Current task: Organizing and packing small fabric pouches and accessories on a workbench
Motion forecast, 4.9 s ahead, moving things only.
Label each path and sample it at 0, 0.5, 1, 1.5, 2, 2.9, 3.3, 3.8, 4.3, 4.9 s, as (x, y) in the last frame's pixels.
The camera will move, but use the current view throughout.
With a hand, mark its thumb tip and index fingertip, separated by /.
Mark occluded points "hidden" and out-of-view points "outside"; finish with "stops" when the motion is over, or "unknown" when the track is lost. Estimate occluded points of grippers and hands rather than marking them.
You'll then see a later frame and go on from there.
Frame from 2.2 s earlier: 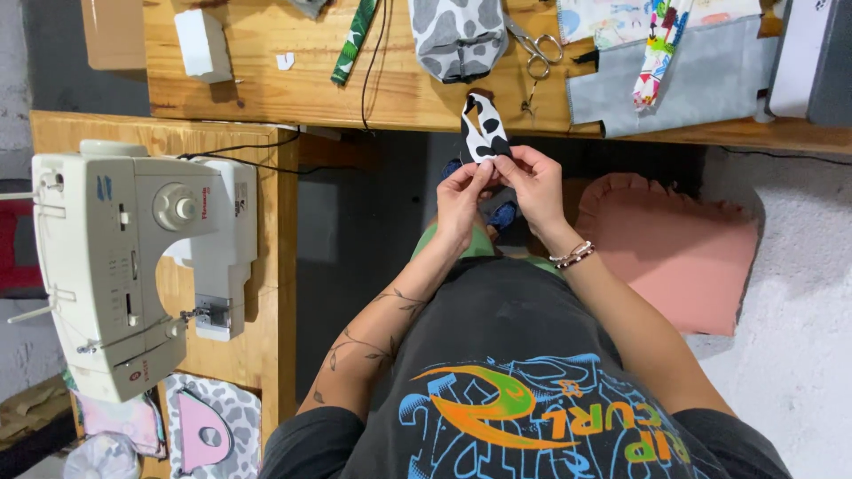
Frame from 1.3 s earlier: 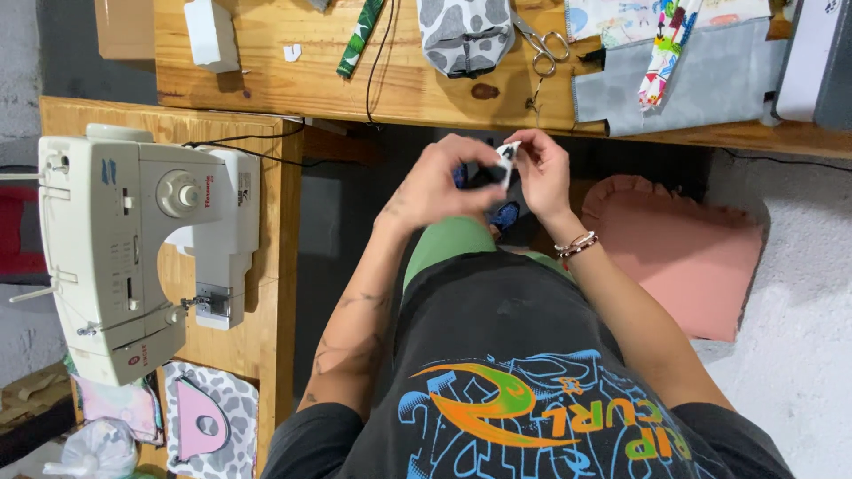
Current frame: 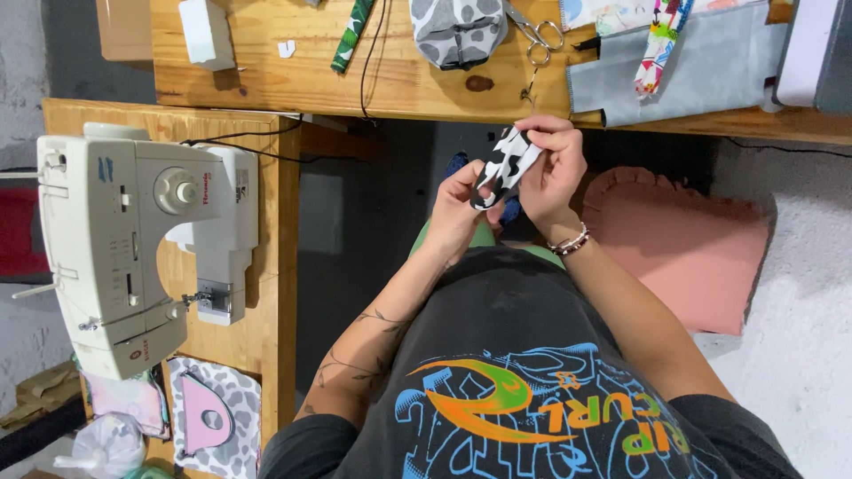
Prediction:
black and white cow-print strap: (506, 166) (504, 168) (494, 176) (474, 169) (481, 172) (489, 195) (486, 196) (473, 179) (475, 153) (479, 160)
left hand: (494, 188)/(493, 191) (495, 183)/(482, 155) (484, 166)/(482, 156) (477, 158)/(475, 144) (448, 155)/(459, 133) (497, 192)/(487, 180) (491, 189)/(479, 179) (479, 172)/(475, 169) (442, 144)/(455, 127) (476, 146)/(482, 156)
right hand: (542, 132)/(527, 141) (532, 134)/(524, 143) (515, 141)/(507, 150) (493, 153)/(504, 150) (509, 150)/(522, 146) (493, 173)/(493, 147) (485, 168)/(486, 157) (489, 148)/(491, 137) (522, 135)/(539, 111) (506, 133)/(500, 132)

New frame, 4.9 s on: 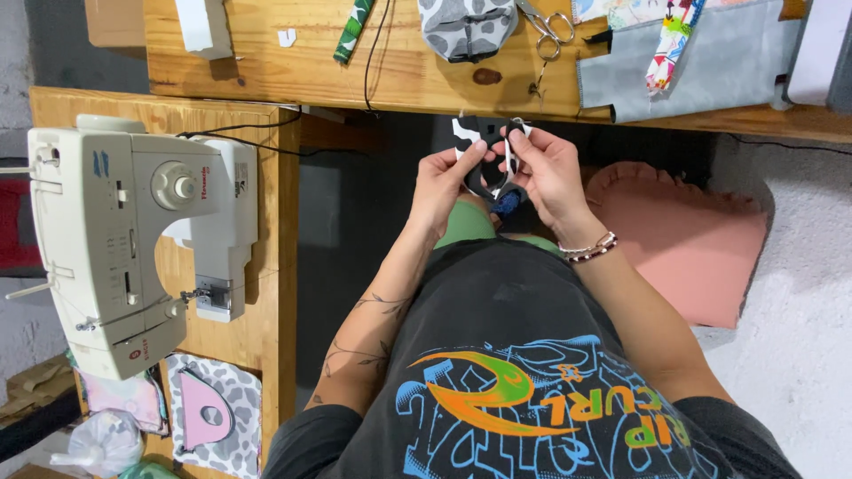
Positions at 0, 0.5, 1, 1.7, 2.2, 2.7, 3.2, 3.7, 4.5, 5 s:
black and white cow-print strap: (485, 157) (489, 164) (477, 127) (454, 97) (415, 82) (415, 76) (431, 89) (454, 82) (465, 70) (541, 48)
grey cow-print zip pouch: (469, 27) (469, 27) (469, 27) outside outside outside outside outside outside outside
left hand: (482, 143)/(488, 154) (498, 163)/(496, 169) (489, 128)/(482, 131) (458, 89)/(454, 98) (420, 82)/(421, 87) (422, 76)/(420, 84) (446, 99)/(444, 95) (459, 87)/(457, 80) (422, 5)/outside outside
right hand: (513, 130)/(506, 128) (490, 137)/(491, 132) (481, 104)/(486, 103) (449, 1)/(461, 7) outside outside (437, 40)/(439, 9) (466, 90)/(479, 59) (482, 74)/(494, 74) (556, 57)/(584, 37)

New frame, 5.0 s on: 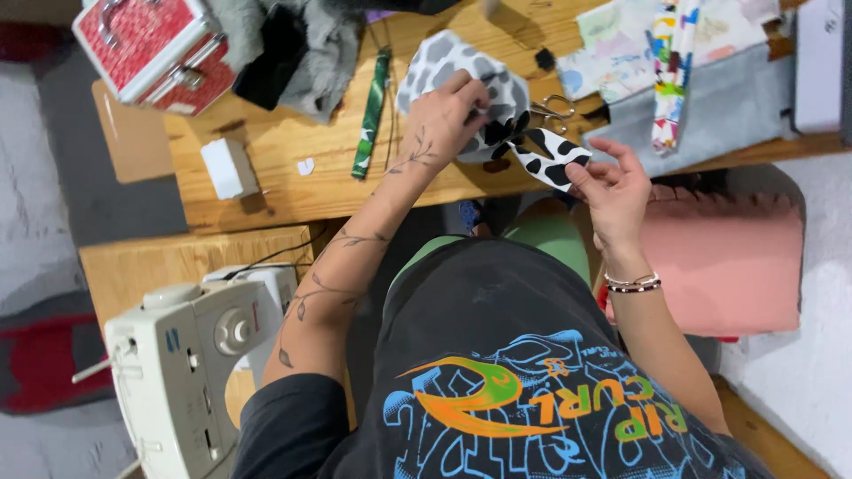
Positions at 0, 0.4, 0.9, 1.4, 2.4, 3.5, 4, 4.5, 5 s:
black and white cow-print strap: (551, 158) (561, 157) (578, 132) (578, 109) hidden hidden hidden hidden hidden
grey cow-print zip pouch: (463, 90) (478, 123) (458, 104) (453, 101) hidden hidden hidden hidden hidden
left hand: (488, 114)/(479, 105) (494, 125)/(512, 109) (482, 131)/(501, 124) (493, 153)/(504, 135) outside/(500, 477) outside outside unknown
right hand: (568, 166)/(590, 143) (580, 164)/(589, 153) (598, 140)/(612, 130) (598, 121)/(612, 113) (440, 478)/outside outside outside outside outside

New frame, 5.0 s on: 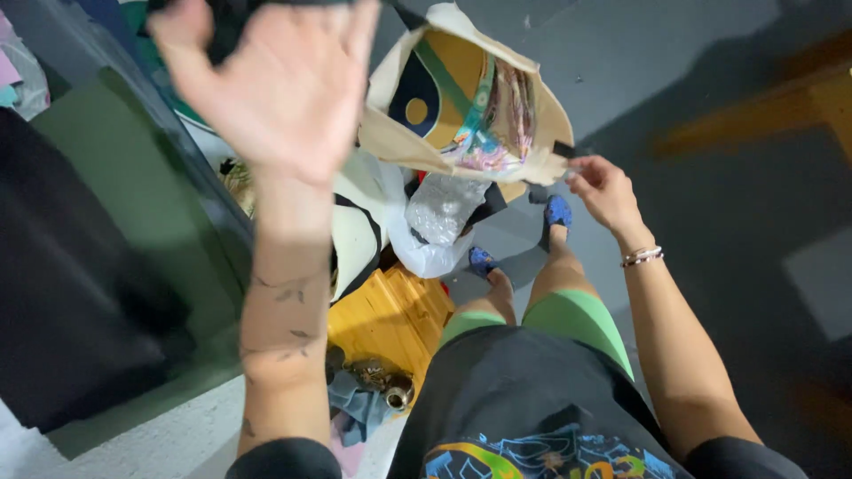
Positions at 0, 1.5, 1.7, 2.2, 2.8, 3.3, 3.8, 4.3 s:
beige Local Uno tote bag: (466, 101) (451, 174) stops
right hand: (570, 180)/(567, 171) outside outside outside outside outside outside outside

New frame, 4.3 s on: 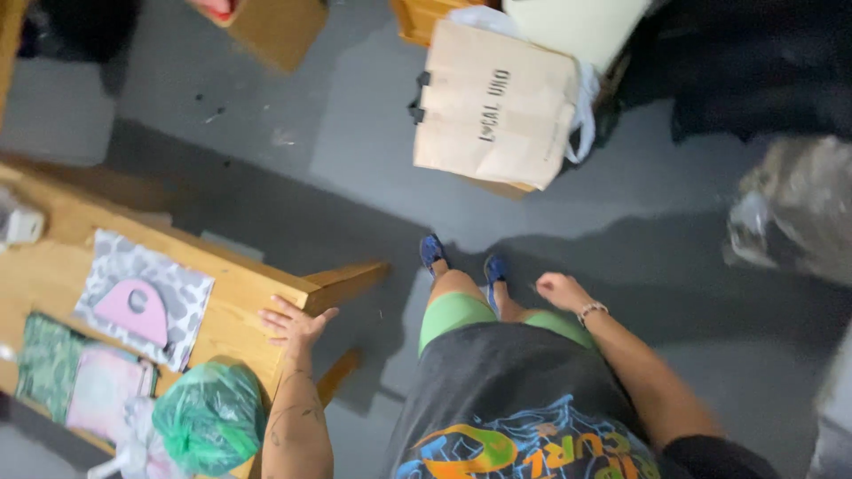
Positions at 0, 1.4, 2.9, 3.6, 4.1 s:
beige Local Uno tote bag: (494, 105) (487, 104) (585, 141) (574, 170) (572, 176)
bundle of black, red and silver fabrics: hidden hidden (453, 35) (429, 50) (445, 48)
left hand: (339, 309)/(273, 298) (435, 90)/(405, 54) (520, 107)/(520, 106) (527, 134)/(529, 133) (527, 133)/(529, 134)
right hand: (537, 288)/(536, 285) (449, 56)/(433, 24) (522, 66)/(507, 77) (466, 112)/(457, 83) (493, 51)/(485, 36)

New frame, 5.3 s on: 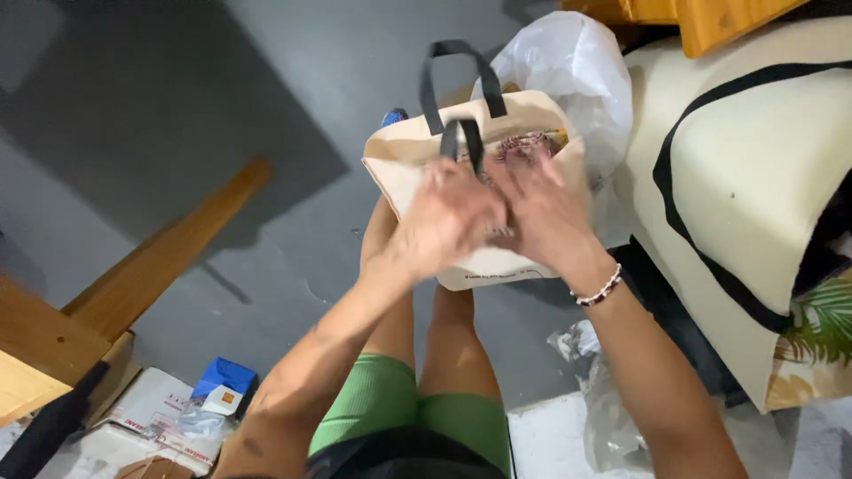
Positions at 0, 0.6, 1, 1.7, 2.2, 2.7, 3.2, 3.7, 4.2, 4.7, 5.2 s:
beige Local Uno tote bag: (482, 189) (508, 243) (497, 237) (508, 220) (525, 295) (506, 290) (525, 251) (518, 284) (532, 295) (517, 330) (511, 328)
left hand: (494, 211)/(495, 213) (494, 358)/(513, 343) (480, 360)/(497, 341) (466, 167)/(457, 150) (473, 207)/(479, 208) (477, 220)/(479, 216) (484, 235)/(486, 224) (461, 320)/(448, 333) (469, 301)/(467, 312) (518, 264)/(509, 240) (498, 231)/(488, 233)
right hand: (497, 234)/(494, 189) (559, 367)/(550, 340) (466, 179)/(468, 177) (497, 205)/(500, 210) (518, 327)/(499, 320) (487, 260)/(495, 257) (508, 223)/(510, 226) (517, 223)/(528, 231) (473, 259)/(481, 251) (503, 344)/(506, 329) (442, 311)/(451, 291)

